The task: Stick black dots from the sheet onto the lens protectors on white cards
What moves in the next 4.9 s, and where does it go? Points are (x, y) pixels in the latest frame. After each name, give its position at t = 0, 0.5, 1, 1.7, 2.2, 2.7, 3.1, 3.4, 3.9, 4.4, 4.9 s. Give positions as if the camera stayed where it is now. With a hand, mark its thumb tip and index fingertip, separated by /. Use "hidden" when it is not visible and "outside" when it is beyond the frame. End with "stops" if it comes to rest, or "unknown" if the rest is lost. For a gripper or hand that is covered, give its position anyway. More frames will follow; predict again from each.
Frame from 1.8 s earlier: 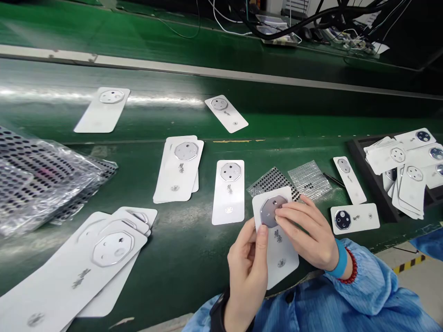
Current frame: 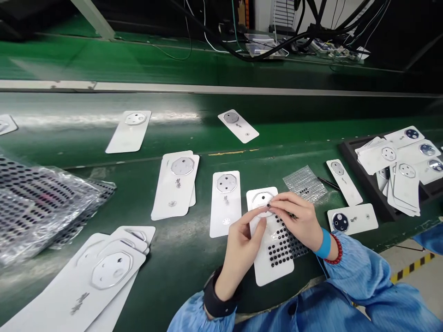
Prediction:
white card with lens protector: (269, 236) (269, 236) (251, 247) (277, 265) (271, 272) (303, 223) (410, 191) (405, 188) stops
white card with lens protector: (238, 126) (238, 126) (238, 126) (238, 126) (238, 126) (238, 126) (238, 126) (279, 114) (259, 138) (237, 162) (263, 224)
clear sheet of black dots: (286, 240) (288, 239) (273, 210) (274, 209) (274, 209) (274, 209) (274, 209) (274, 209) (274, 209) (272, 207) (281, 202)
left hand: (267, 218)/(271, 208) (270, 223)/(278, 211) (244, 230)/(221, 207) (272, 246)/(275, 229) (263, 237)/(264, 236) (302, 202)/(289, 185) (272, 133)/(263, 126) (281, 127)/(273, 121) unknown
right hand: (276, 208)/(268, 209) (278, 210)/(272, 214) (280, 218)/(272, 220) (287, 251)/(268, 242) (294, 252)/(273, 235) (318, 218)/(306, 214) (420, 173)/(419, 183) (339, 186)/(343, 171) (308, 184)/(303, 176) (273, 222)/(268, 219) (279, 219)/(272, 214)

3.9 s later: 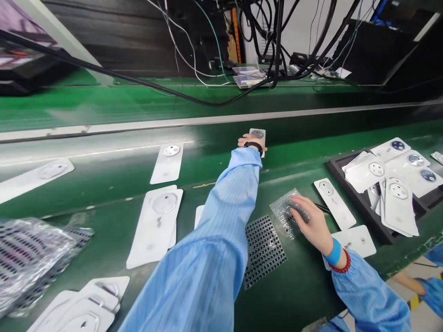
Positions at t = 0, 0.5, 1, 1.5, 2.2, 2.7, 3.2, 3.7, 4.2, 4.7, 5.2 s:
white card with lens protector: (241, 166) (215, 198) (246, 264) (246, 264) (211, 282) (243, 287) (243, 290) (243, 303) (235, 312) (234, 315) (234, 304)
clear sheet of black dots: (262, 250) (256, 243) (261, 240) (259, 246) (258, 250) (259, 243) stops
right hand: (294, 212)/(289, 202) (259, 259)/(254, 256) (261, 260)/(253, 254) (257, 258)/(251, 263) (263, 254)/(259, 260) (256, 275)/(242, 279) (257, 296)/(245, 272) (261, 300)/(243, 276) (253, 283)/(248, 249) (249, 288)/(245, 251) (249, 285)/(245, 251)

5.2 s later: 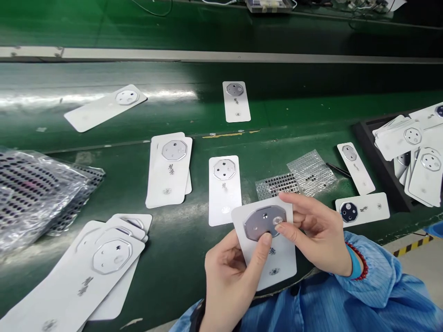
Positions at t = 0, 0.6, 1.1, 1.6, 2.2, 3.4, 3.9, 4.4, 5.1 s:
white card with lens protector: (266, 243) (265, 253) (262, 253) (260, 251) (230, 242) (260, 235) (275, 250) (278, 248) (279, 259)
clear sheet of black dots: (278, 189) (278, 189) (278, 189) (278, 189) (282, 191) (284, 201) (282, 190) stops
left hand: (271, 234)/(271, 235) (269, 244)/(271, 253) (268, 251)/(269, 259) (268, 255)/(270, 256) (232, 216)/(216, 195) (258, 209)/(251, 197) (271, 234)/(273, 221) (277, 241)/(283, 229) (272, 238)/(274, 254)
right hand: (277, 229)/(277, 196) (277, 233)/(276, 200) (273, 243)/(273, 203) (272, 247)/(273, 206) (292, 205)/(283, 200) (284, 208)/(277, 209) (278, 221)/(270, 229) (276, 226)/(280, 204) (280, 230)/(273, 214)

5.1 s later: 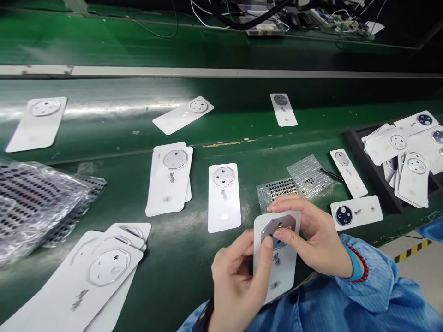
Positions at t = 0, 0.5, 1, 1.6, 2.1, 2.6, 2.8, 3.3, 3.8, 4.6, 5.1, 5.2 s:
white card with lens protector: (276, 256) (277, 261) (277, 254) (277, 254) (276, 255) (276, 258) (278, 256) (279, 270) (313, 200) (418, 179) stops
white card with lens protector: (284, 110) (284, 110) (284, 110) (284, 110) (284, 110) (284, 110) (284, 110) (284, 110) (284, 110) (284, 110) (320, 105) (321, 104)
left hand: (269, 239)/(272, 255) (271, 241)/(275, 252) (268, 245)/(273, 250) (269, 244)/(271, 252) (266, 246)/(271, 251) (263, 239)/(267, 242) (269, 236)/(270, 247) (270, 235)/(268, 257) (304, 185)/(293, 179) (252, 195)/(256, 190) (233, 200)/(232, 183) (226, 200)/(228, 184)
right hand: (277, 231)/(270, 216) (280, 234)/(272, 223) (283, 234)/(271, 229) (284, 233)/(270, 230) (284, 236)/(270, 236) (278, 228)/(267, 227) (280, 224)/(271, 221) (281, 229)/(271, 228) (328, 201)/(320, 183) (312, 121)/(322, 115) (325, 123)/(330, 119) (325, 122)/(329, 118)

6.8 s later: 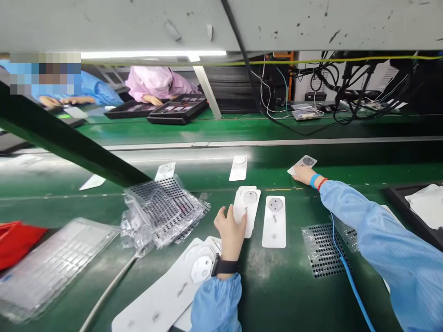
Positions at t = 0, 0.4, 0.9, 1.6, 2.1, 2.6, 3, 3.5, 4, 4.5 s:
white card with lens protector: (302, 166) (285, 208) (311, 253) (324, 263) (324, 263) (324, 263) (311, 263) (318, 262) (317, 273) (313, 270)
clear sheet of black dots: (325, 250) (325, 250) (325, 250) (325, 246) (325, 250) (323, 244) (330, 245) (333, 239) stops
left hand: (245, 214)/(238, 206) (280, 216)/(282, 211) (305, 239)/(297, 221) (323, 261)/(322, 264) (319, 255)/(317, 276) (316, 254)/(314, 268) (294, 248)/(288, 244) (302, 254)/(304, 254) (315, 258)/(302, 248) (310, 255)/(298, 247)
right hand: (293, 176)/(294, 170) (300, 221)/(290, 211) (313, 271)/(302, 264) (327, 263)/(321, 250) (320, 262)/(314, 264) (319, 262)/(315, 267) (328, 254)/(325, 256) (319, 253)/(314, 257) (329, 276)/(311, 260) (323, 266)/(317, 238)

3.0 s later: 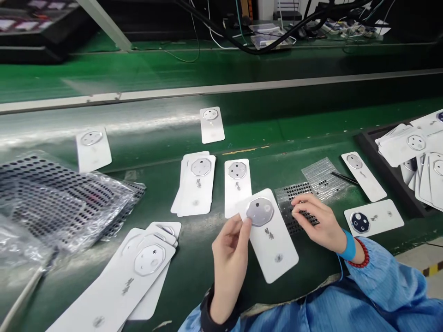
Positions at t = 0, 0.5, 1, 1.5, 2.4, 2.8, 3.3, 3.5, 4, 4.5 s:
white card with lens protector: (271, 235) (276, 237) (276, 249) (271, 247) (257, 245) (256, 239) (294, 230) (294, 230) (294, 230) (260, 239)
left hand: (253, 219)/(248, 215) (262, 227)/(266, 223) (276, 229)/(264, 216) (271, 225)/(260, 216) (256, 231)/(244, 223) (257, 220)/(249, 209) (292, 222)/(296, 222) (293, 223)/(297, 223) (288, 221)/(293, 223) (256, 228)/(237, 208)
right hand: (294, 215)/(291, 219) (282, 221)/(276, 227) (292, 242)/(274, 229) (287, 232)/(278, 207) (296, 228)/(292, 203) (300, 218)/(293, 210) (298, 218)/(288, 218) (294, 217)/(290, 222) (294, 218)/(287, 221) (302, 211)/(295, 215)

